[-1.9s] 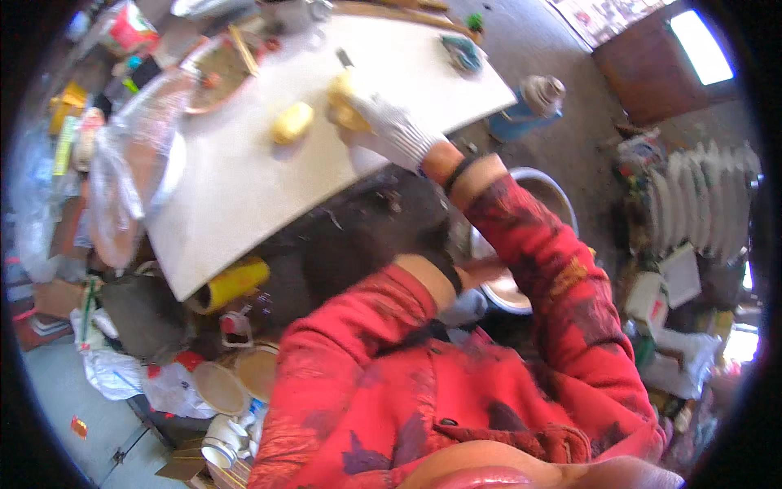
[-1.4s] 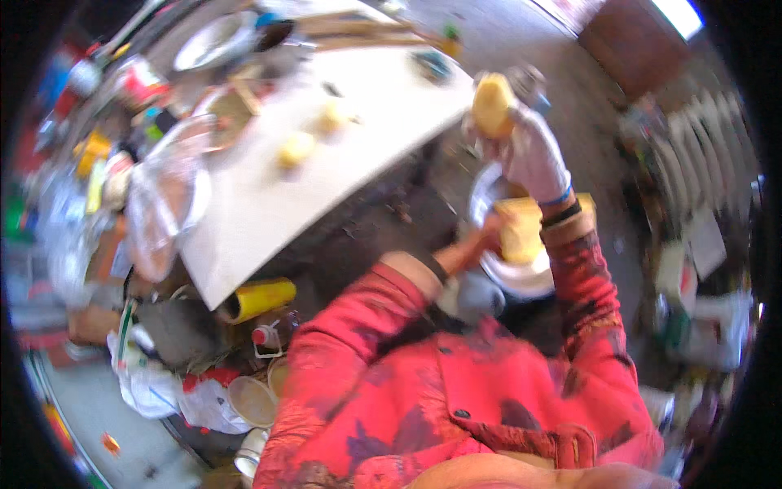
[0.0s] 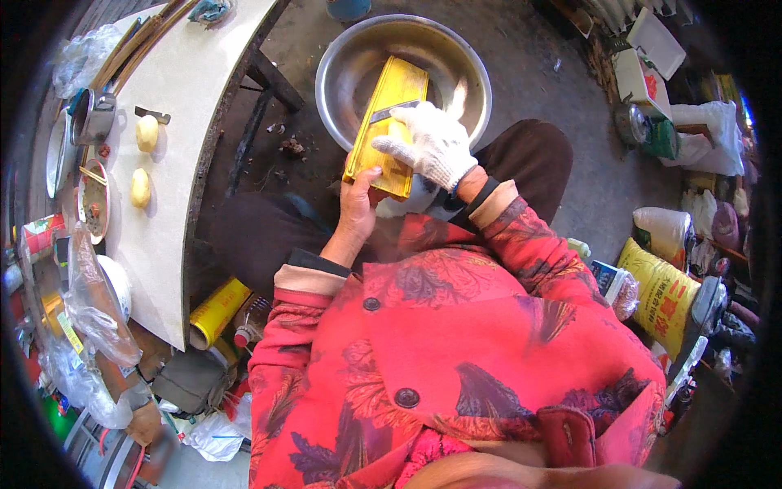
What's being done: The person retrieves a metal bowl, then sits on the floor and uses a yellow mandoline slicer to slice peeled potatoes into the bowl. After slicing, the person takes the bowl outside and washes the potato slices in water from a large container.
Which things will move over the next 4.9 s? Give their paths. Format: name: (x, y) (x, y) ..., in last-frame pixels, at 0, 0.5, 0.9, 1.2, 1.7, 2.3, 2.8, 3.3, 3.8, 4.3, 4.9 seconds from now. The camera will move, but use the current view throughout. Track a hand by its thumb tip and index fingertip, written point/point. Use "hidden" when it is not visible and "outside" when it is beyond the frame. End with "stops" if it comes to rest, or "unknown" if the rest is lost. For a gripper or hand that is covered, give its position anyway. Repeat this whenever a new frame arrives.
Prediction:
left hand: (375, 168)/(372, 146) (372, 170)/(368, 151) (370, 171)/(370, 155) (368, 171)/(369, 154) (363, 172)/(363, 156) (362, 175)/(362, 158) (357, 173)/(359, 157) (357, 172)/(357, 156) (353, 164)/(357, 152) (354, 167)/(358, 156) (354, 172)/(359, 160)
right hand: (383, 142)/(393, 116) (389, 104)/(387, 84) (381, 112)/(379, 97) (378, 128)/(371, 109) (395, 98)/(388, 89) (389, 100)/(386, 86) (376, 134)/(366, 109) (387, 98)/(385, 78) (408, 87)/(398, 72) (371, 111)/(363, 93) (385, 84)/(381, 73)

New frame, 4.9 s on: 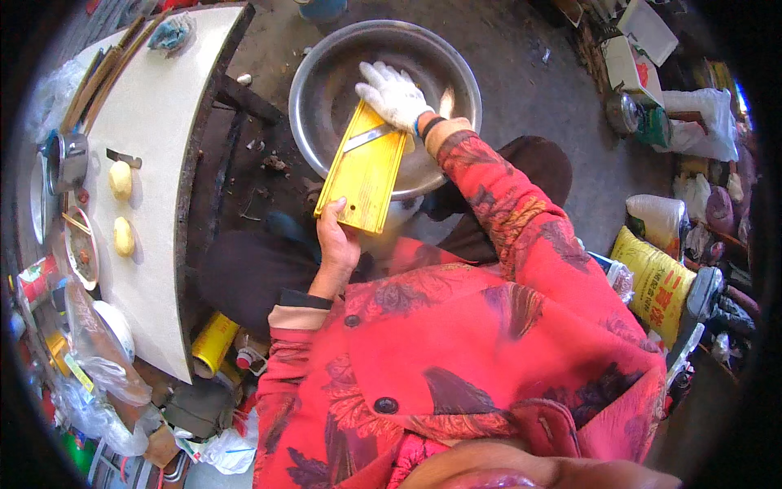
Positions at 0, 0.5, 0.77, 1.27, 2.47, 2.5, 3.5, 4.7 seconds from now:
peeled potato: (120, 180) (120, 180) (120, 180) (120, 180) (306, 90) (342, 89) hidden hidden
left hand: (338, 200)/(342, 184) (336, 197)/(341, 181) (339, 197)/(343, 181) (342, 195)/(347, 179) (357, 179)/(366, 168) (355, 178)/(365, 167) (347, 181)/(358, 169) (332, 190)/(347, 176)
right hand: (364, 100)/(359, 87) (342, 161)/(328, 130) (365, 98)/(357, 78) (350, 104)/(343, 79) (279, 85)/(285, 70) (319, 76)/(327, 64) (368, 95)/(365, 83) (358, 130)/(351, 115)

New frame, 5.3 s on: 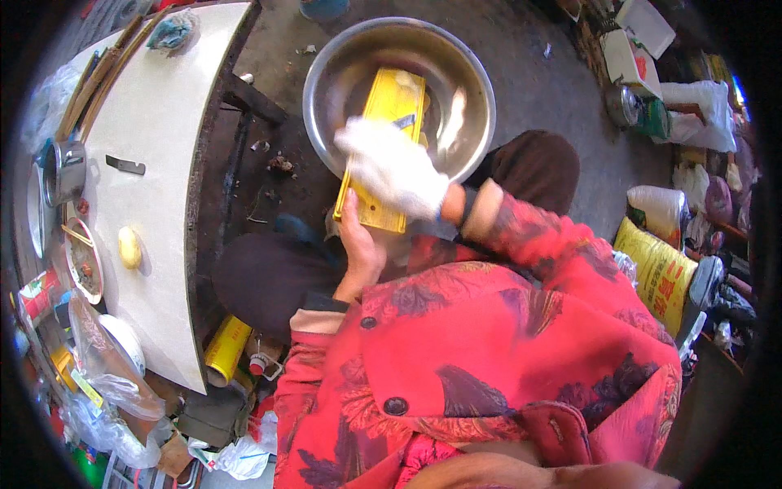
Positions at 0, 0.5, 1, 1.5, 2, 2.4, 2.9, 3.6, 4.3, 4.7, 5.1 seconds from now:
yellow mandoline slicer: (382, 147) (379, 158) (382, 147) (380, 156) (385, 144) (382, 154) (385, 150) (384, 152) (386, 152) (387, 158) (395, 165)
left hand: (345, 194)/(360, 177) (340, 192)/(355, 175) (342, 192)/(359, 174) (339, 191)/(356, 172) (343, 189)/(361, 173) (345, 187)/(361, 172) (346, 191)/(362, 176) (342, 190)/(360, 174) (345, 186)/(364, 171) (352, 185)/(370, 172) (377, 177)/(392, 169)
right hand: (362, 151)/(349, 131) (375, 103)/(371, 91) (362, 146)/(352, 121) (375, 112)/(365, 98) (372, 150)/(358, 128) (372, 132)/(356, 106) (358, 159)/(343, 148) (360, 155)/(343, 140) (361, 141)/(347, 107) (372, 89)/(365, 66) (277, 110)/(261, 84)

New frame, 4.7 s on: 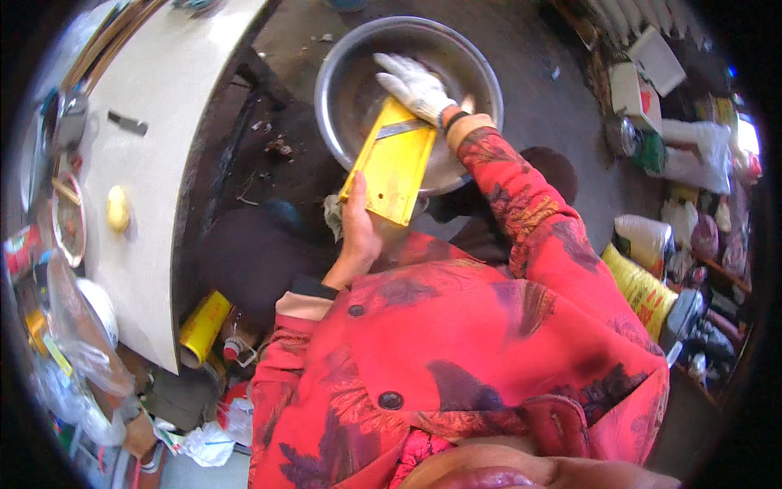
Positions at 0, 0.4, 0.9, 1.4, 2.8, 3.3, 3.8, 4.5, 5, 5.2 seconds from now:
yellow mandoline slicer: (393, 153) (400, 160) (407, 104) (397, 149) stops
peeled potato: (117, 208) (117, 208) (137, 217) hidden hidden hidden hidden hidden hidden hidden
left hand: (355, 174)/(374, 164) (381, 170)/(396, 165) (388, 178)/(395, 171) (378, 173)/(384, 161) (366, 184)/(374, 172) (358, 184)/(369, 172) (352, 184)/(365, 169) (352, 183)/(367, 170) stops
right hand: (387, 84)/(382, 60) (295, 87)/(283, 59) (141, 214)/(131, 211) (421, 119)/(415, 102) (395, 135)/(390, 113) (407, 101)/(408, 86) (390, 149)/(381, 125) (383, 151)/(376, 121) (393, 123)/(388, 101) (388, 134)/(383, 104)

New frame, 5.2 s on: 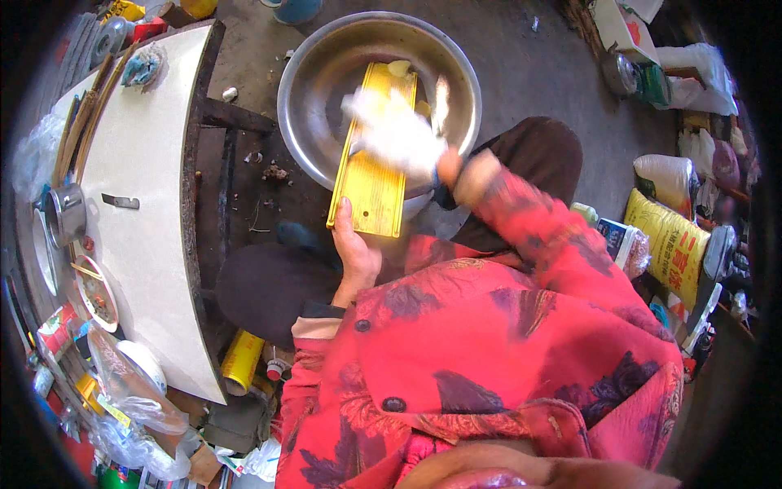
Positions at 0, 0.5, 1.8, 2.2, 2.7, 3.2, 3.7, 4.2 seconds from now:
yellow mandoline slicer: (375, 152) (371, 151) (373, 148) (368, 158) (368, 161) (252, 282) (41, 298) (42, 273)
left hand: (341, 201)/(357, 183) (338, 199)/(352, 180) (333, 199)/(350, 181) (337, 198)/(355, 180) (338, 199)/(354, 178) (242, 306)/(249, 266) (60, 313)/(53, 295) (36, 276)/(46, 256)
right hand: (362, 142)/(350, 112) (377, 139)/(366, 102) (346, 164)/(331, 151) (347, 121)/(334, 90) (352, 85)/(347, 62) (408, 66)/(400, 56) (405, 82)/(397, 81) (372, 100)/(368, 102)

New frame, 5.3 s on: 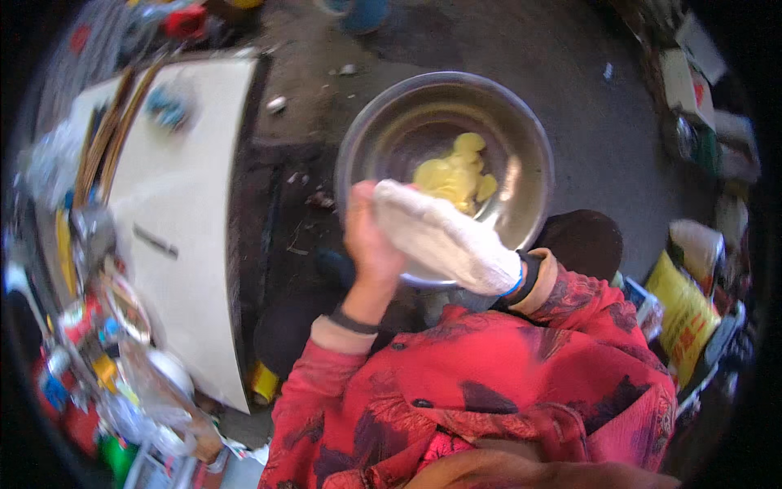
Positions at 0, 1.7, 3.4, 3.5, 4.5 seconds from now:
large metal bowl: (445, 177) (408, 184) (384, 9) (376, 5) hidden
left hand: (350, 188)/(375, 187) (349, 268)/(347, 257) (474, 97)/(476, 102) (477, 87)/(478, 94) unknown
right hand: (438, 210)/(390, 197) (556, 407)/(570, 376) unknown

